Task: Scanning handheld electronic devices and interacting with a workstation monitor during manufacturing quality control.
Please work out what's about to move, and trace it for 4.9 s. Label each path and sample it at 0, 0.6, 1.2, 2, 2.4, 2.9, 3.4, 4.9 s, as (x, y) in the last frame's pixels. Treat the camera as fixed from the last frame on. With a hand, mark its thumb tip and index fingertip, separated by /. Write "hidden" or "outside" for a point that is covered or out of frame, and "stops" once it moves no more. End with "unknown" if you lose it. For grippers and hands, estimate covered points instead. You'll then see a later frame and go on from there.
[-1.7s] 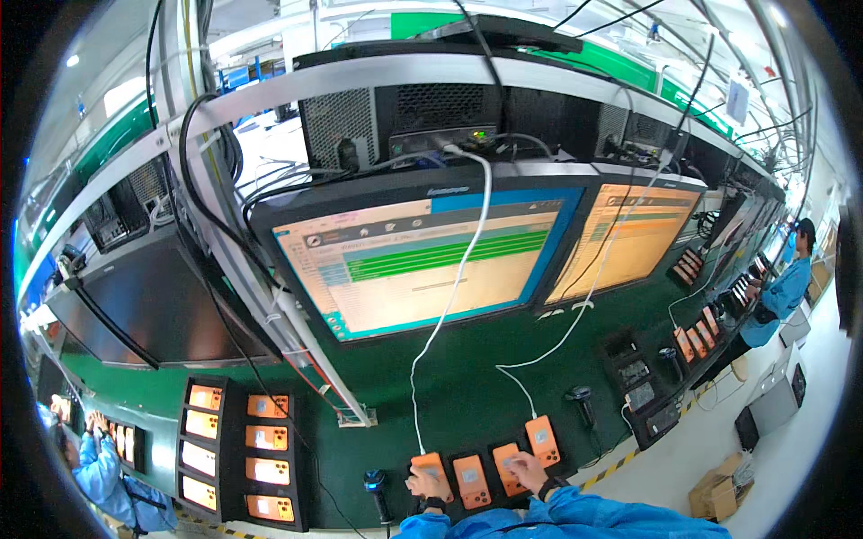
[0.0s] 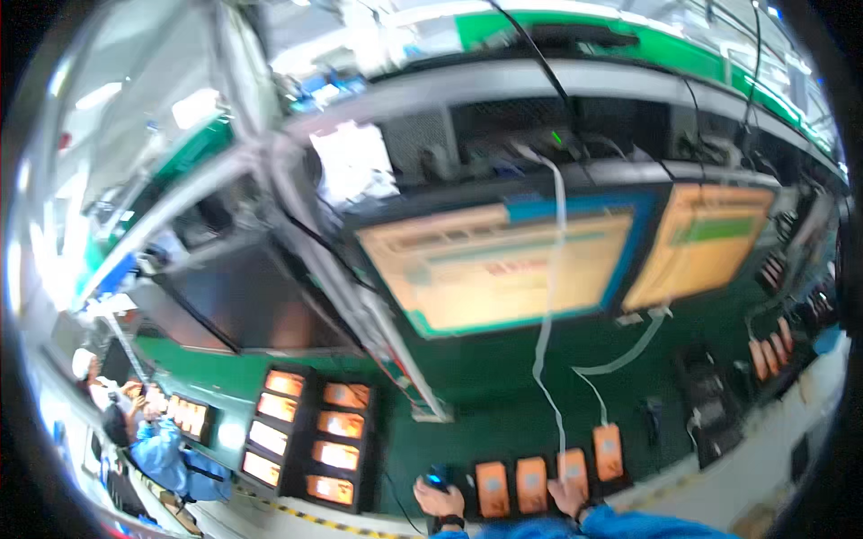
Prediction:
orange smartphone: (531, 485) (531, 485) (531, 485) (531, 485) (531, 485) (531, 485) (534, 491) (531, 467)
black and blue barcode scanner: (436, 484) (471, 491) (503, 495) (503, 496) (441, 477) (436, 469) stops
white USB cable: (547, 317) (499, 308) (488, 342) (487, 337) (515, 323) (519, 326) (508, 339) (522, 319)
white USB cable: (657, 321) (657, 321) (657, 321) (657, 321) (657, 321) (657, 321) (657, 321) (633, 304)
left hand: (448, 490)/(423, 479) (477, 503)/(475, 503) (515, 502)/(504, 496) (514, 507)/(508, 509) (454, 488)/(449, 487) (507, 484)/(495, 472) (527, 493)/(527, 488) (529, 507)/(527, 495)
right hand: (548, 487)/(549, 490) (529, 488)/(539, 475) (532, 483)/(536, 476) (537, 486)/(540, 480) (524, 482)/(534, 466) (534, 478)/(546, 477) (542, 475)/(538, 472) (596, 428)/(602, 419)

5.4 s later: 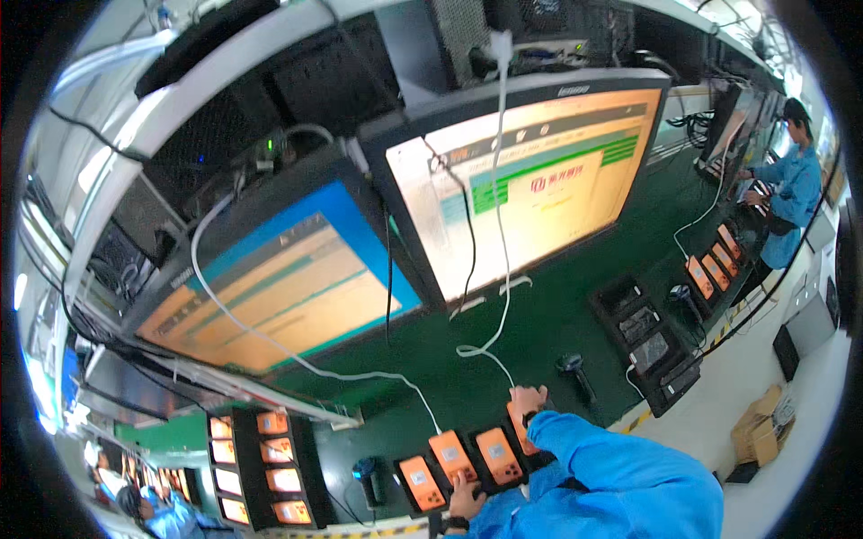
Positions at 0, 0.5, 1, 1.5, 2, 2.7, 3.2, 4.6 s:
black barcode scanner: (574, 371) (574, 371) (574, 371) (574, 362) (526, 445) (554, 415) (574, 380) (572, 384)
white USB cable: (508, 283) (488, 344) (517, 297) (573, 289) (532, 319) (583, 274) (559, 252) (484, 320)
left hand: (484, 497)/(479, 483) (481, 498)/(476, 486) (479, 498)/(477, 488) (482, 495)/(480, 485) (483, 495)/(482, 487) (481, 484)/(479, 477) (516, 459)/(495, 448) (501, 471)/(501, 461)
right hand: (512, 396)/(515, 399) (519, 425)/(518, 418) (529, 423)/(528, 413) (578, 380)/(588, 374) (536, 465)/(540, 435) (559, 435)/(564, 421) (574, 391)/(589, 387) (506, 462)/(505, 459)

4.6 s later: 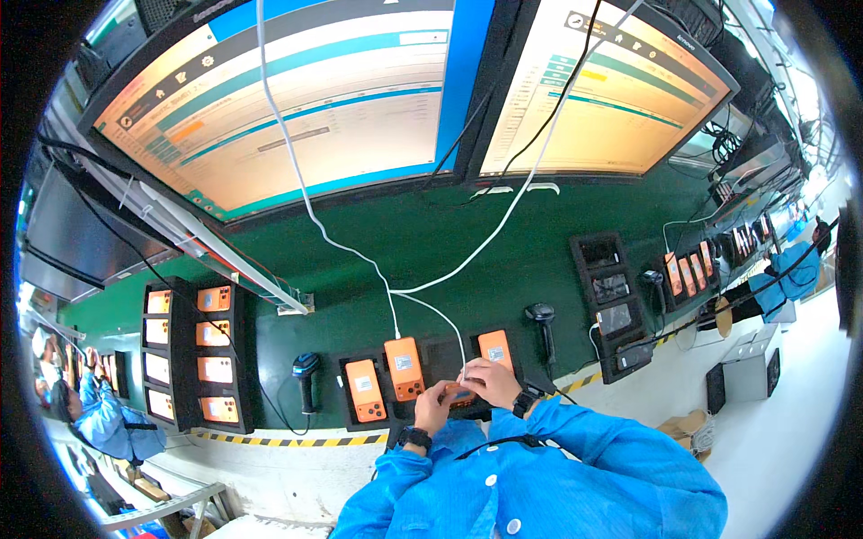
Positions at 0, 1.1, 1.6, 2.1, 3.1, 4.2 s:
orange smartphone: (365, 389) (365, 389) (364, 333) (364, 324) stops
orange smartphone: (405, 368) (405, 368) (404, 312) (404, 301) stops
orange smartphone: (458, 393) (443, 361) (445, 307) (450, 297) stops
orange smartphone: (495, 353) (495, 353) (493, 309) (492, 298) stops
black foam phone tray: (431, 371) (422, 376) (428, 324) (428, 310) stops
white USB cable: (506, 216) (510, 184) stops
black foam tray with four orange phones: (216, 352) (216, 352) (216, 352) (216, 352) (195, 363) (222, 490)
left hand: (453, 395)/(454, 385) (349, 411)/(339, 406) (357, 376)/(351, 364) (363, 447)/(356, 446) (264, 414)/(269, 420) outside
right hand: (465, 385)/(464, 381) (500, 383)/(514, 384) (496, 342)/(510, 338) (495, 367)/(493, 366) (434, 405)/(439, 388) (266, 392)/(268, 395)

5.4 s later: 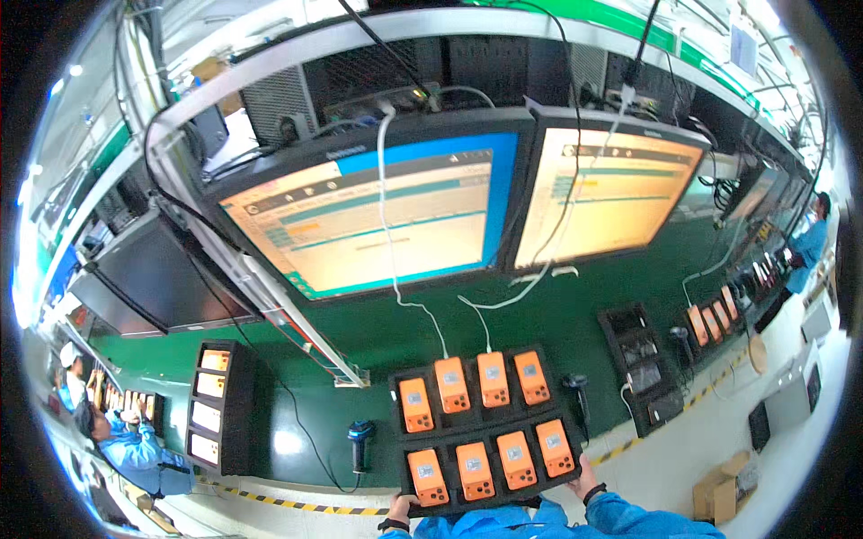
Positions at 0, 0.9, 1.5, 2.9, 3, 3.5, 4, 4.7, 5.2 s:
black foam tray with four orange phones: (495, 465) (486, 439) stops
orange smartphone: (697, 325) (697, 325) (697, 325) (697, 325) (697, 325) (697, 325) (697, 325) (703, 331) (684, 346)
white USB cable: (721, 263) (721, 263) (721, 263) (721, 263) (721, 263) (721, 263) (721, 263) (714, 228) (713, 214)
left hand: (413, 501)/(414, 494) (432, 447)/(421, 437) (540, 451)/(548, 457) unknown
right hand: (585, 455)/(570, 459) (568, 463)/(574, 462) outside (706, 493)/(701, 495) (712, 483)/(707, 485) (746, 436)/(742, 439) (744, 362)/(739, 364) (703, 316)/(696, 315) (708, 306)/(706, 314)

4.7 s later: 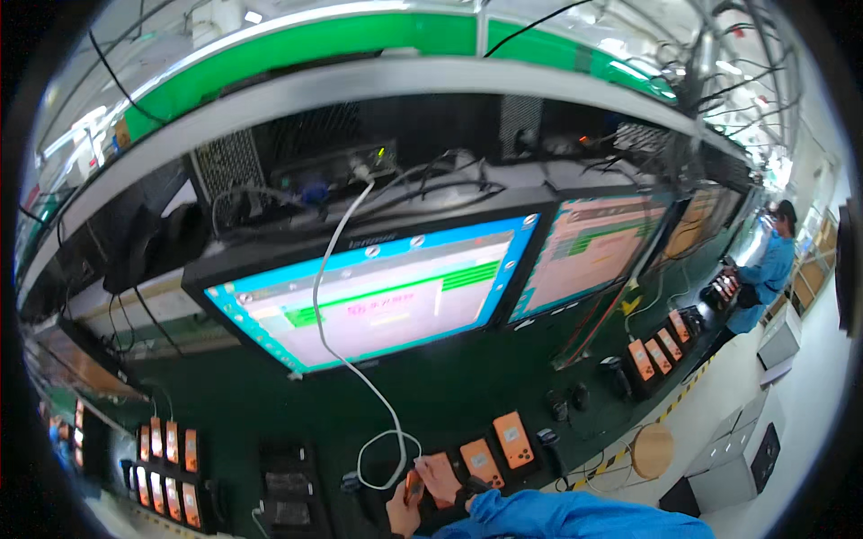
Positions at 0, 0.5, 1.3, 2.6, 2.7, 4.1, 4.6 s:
orange smartphone: (442, 481) (442, 481) (442, 481) (442, 481) (442, 481) (450, 489) (436, 464)
white USB cable: (348, 364) (371, 332) (383, 344) (348, 358) (354, 355) (348, 358) (275, 353)
left hand: (414, 490)/(408, 482) (400, 490)/(392, 482) (374, 501)/(367, 499) (371, 497)/(357, 490) (366, 496)/(349, 486) (449, 488)/(447, 481) (430, 457)/(414, 444)
right hand: (419, 466)/(416, 459) (462, 444)/(456, 454) (487, 460)/(480, 469) (438, 465)/(443, 461) (436, 466)/(441, 460) (453, 482)/(450, 478) (509, 468)/(515, 455)

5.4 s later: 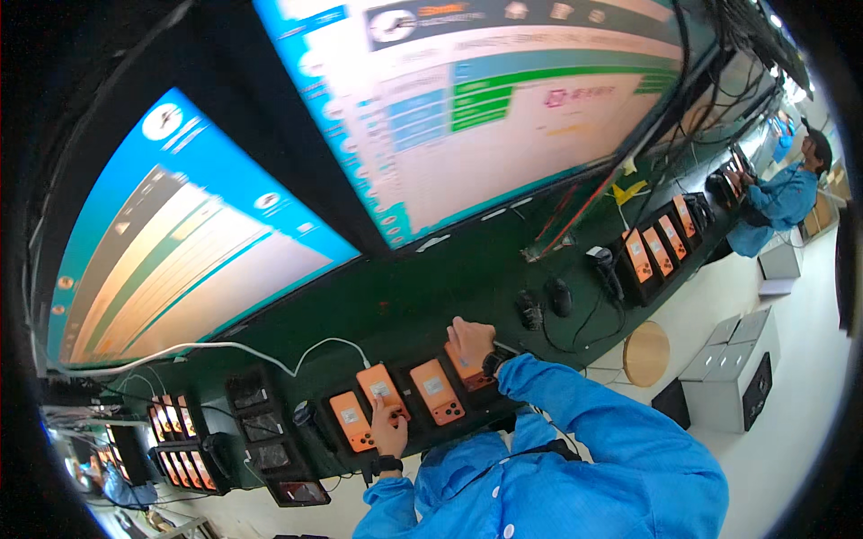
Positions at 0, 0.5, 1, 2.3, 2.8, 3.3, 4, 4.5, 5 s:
orange smartphone: (437, 391) (437, 391) (437, 391) (437, 391) (438, 391) (440, 410) (450, 406) (444, 392) (435, 374)
black USB cable: (452, 307) (489, 246) (515, 274) (527, 270) (468, 277) (410, 354) (398, 348) (425, 320) (444, 304)
left hand: (400, 418)/(398, 409) (397, 414)/(395, 406) (400, 412)/(397, 403) (453, 400)/(435, 382) (435, 384)/(427, 371) (446, 404)/(442, 395) (451, 405)/(448, 397) (443, 382)/(435, 374) (426, 405)/(422, 399)
right hand: (448, 329)/(458, 331) (465, 340)/(468, 336) (529, 355)/(538, 357) (521, 360)/(535, 361) (488, 363)/(477, 369) (448, 392)/(446, 389) (456, 399)/(456, 393) (457, 392)/(454, 377) (526, 404)/(532, 401)

